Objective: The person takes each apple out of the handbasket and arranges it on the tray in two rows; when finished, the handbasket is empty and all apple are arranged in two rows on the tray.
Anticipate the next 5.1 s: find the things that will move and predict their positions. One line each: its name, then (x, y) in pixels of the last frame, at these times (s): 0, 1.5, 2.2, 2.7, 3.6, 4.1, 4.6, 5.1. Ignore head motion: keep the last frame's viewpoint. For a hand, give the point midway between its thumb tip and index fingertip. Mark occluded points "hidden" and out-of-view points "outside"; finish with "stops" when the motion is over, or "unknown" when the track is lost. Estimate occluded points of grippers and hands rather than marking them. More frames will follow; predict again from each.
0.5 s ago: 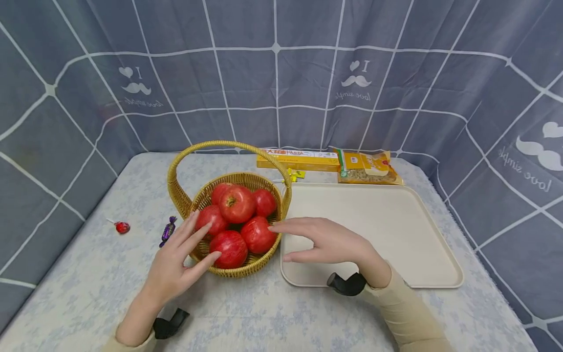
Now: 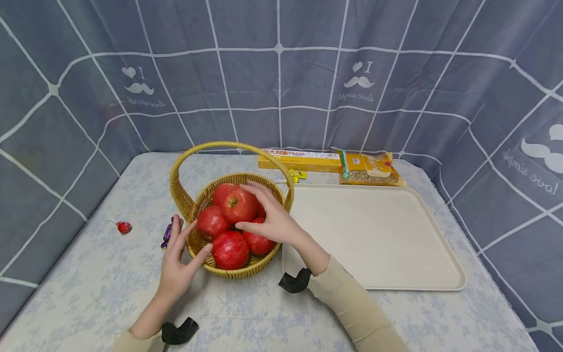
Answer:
red apple: (239, 205) (240, 208) (284, 196) (321, 162) (303, 189) stops
right hand: (235, 206) (234, 208) (287, 195) (322, 162) (299, 187) (302, 181) (315, 159) (270, 197)

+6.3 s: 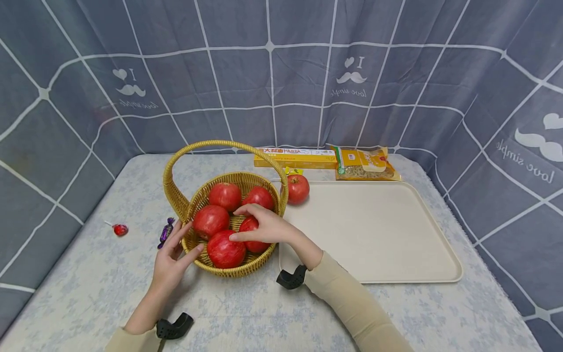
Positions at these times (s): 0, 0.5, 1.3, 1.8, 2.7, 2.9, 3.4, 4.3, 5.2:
red apple: (254, 235) (252, 237) (246, 231) (261, 223) (347, 172) (350, 175) (344, 185) (348, 186) (349, 188)
right hand: (230, 226) (236, 237) (233, 236) (246, 227) (341, 162) (343, 163) (338, 176) (345, 181) (350, 162)

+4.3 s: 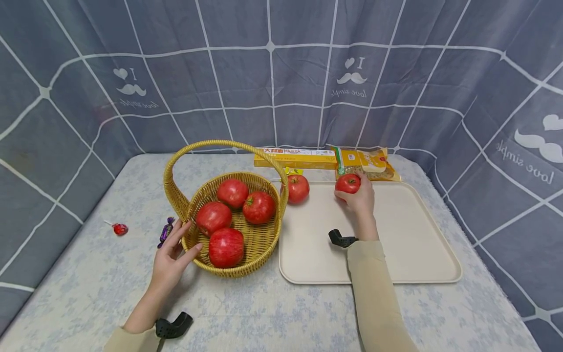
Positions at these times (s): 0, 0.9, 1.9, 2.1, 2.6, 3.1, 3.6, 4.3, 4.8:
red apple: (226, 247) (226, 247) (226, 247) (226, 247) (226, 249) (228, 249) (233, 220) (346, 157) (396, 160)
right hand: (346, 181) (350, 162) (232, 215) (221, 230) (215, 249) (217, 250) (227, 219) (345, 157) (396, 154)

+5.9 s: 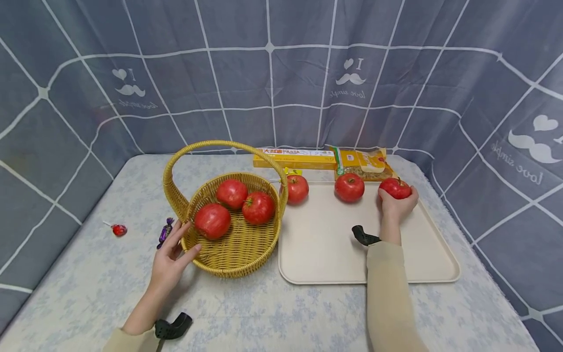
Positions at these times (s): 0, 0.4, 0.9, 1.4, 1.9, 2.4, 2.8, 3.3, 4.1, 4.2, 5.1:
red apple: (258, 207) (258, 207) (258, 207) (258, 207) (258, 207) (258, 207) (255, 209) (246, 218) (242, 235) (243, 235) (300, 235)
right hand: (396, 187) (402, 188) (412, 190) (418, 151) (307, 166) (243, 203) (239, 206) (236, 217) (234, 236) (234, 237) (298, 232)

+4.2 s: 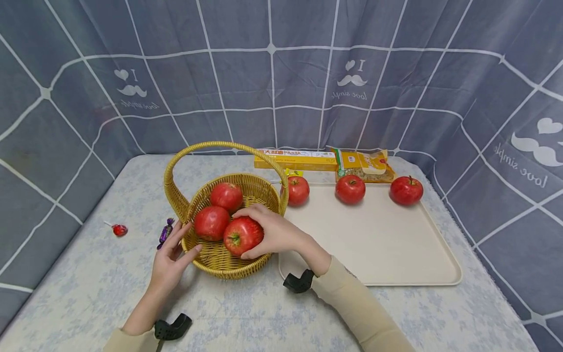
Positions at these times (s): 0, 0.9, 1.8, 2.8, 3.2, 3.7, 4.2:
red apple: (243, 236) (300, 236) (296, 251) (292, 267) stops
right hand: (234, 238) (299, 233) (293, 247) (255, 215) (210, 213) (197, 220) (199, 234)

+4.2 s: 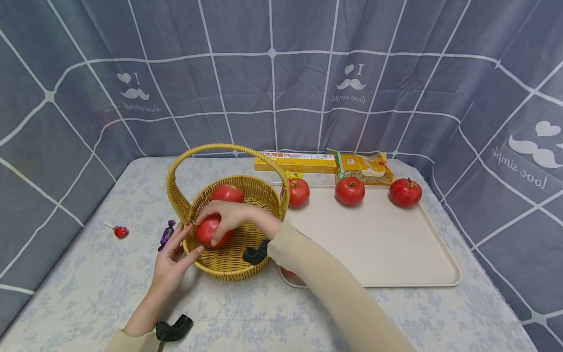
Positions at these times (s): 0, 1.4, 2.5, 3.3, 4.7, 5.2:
red apple: (213, 231) (243, 223) (369, 227) (363, 246) (367, 251) (367, 251)
right hand: (201, 235) (236, 222) (362, 226) (355, 246) (311, 174) (223, 188)

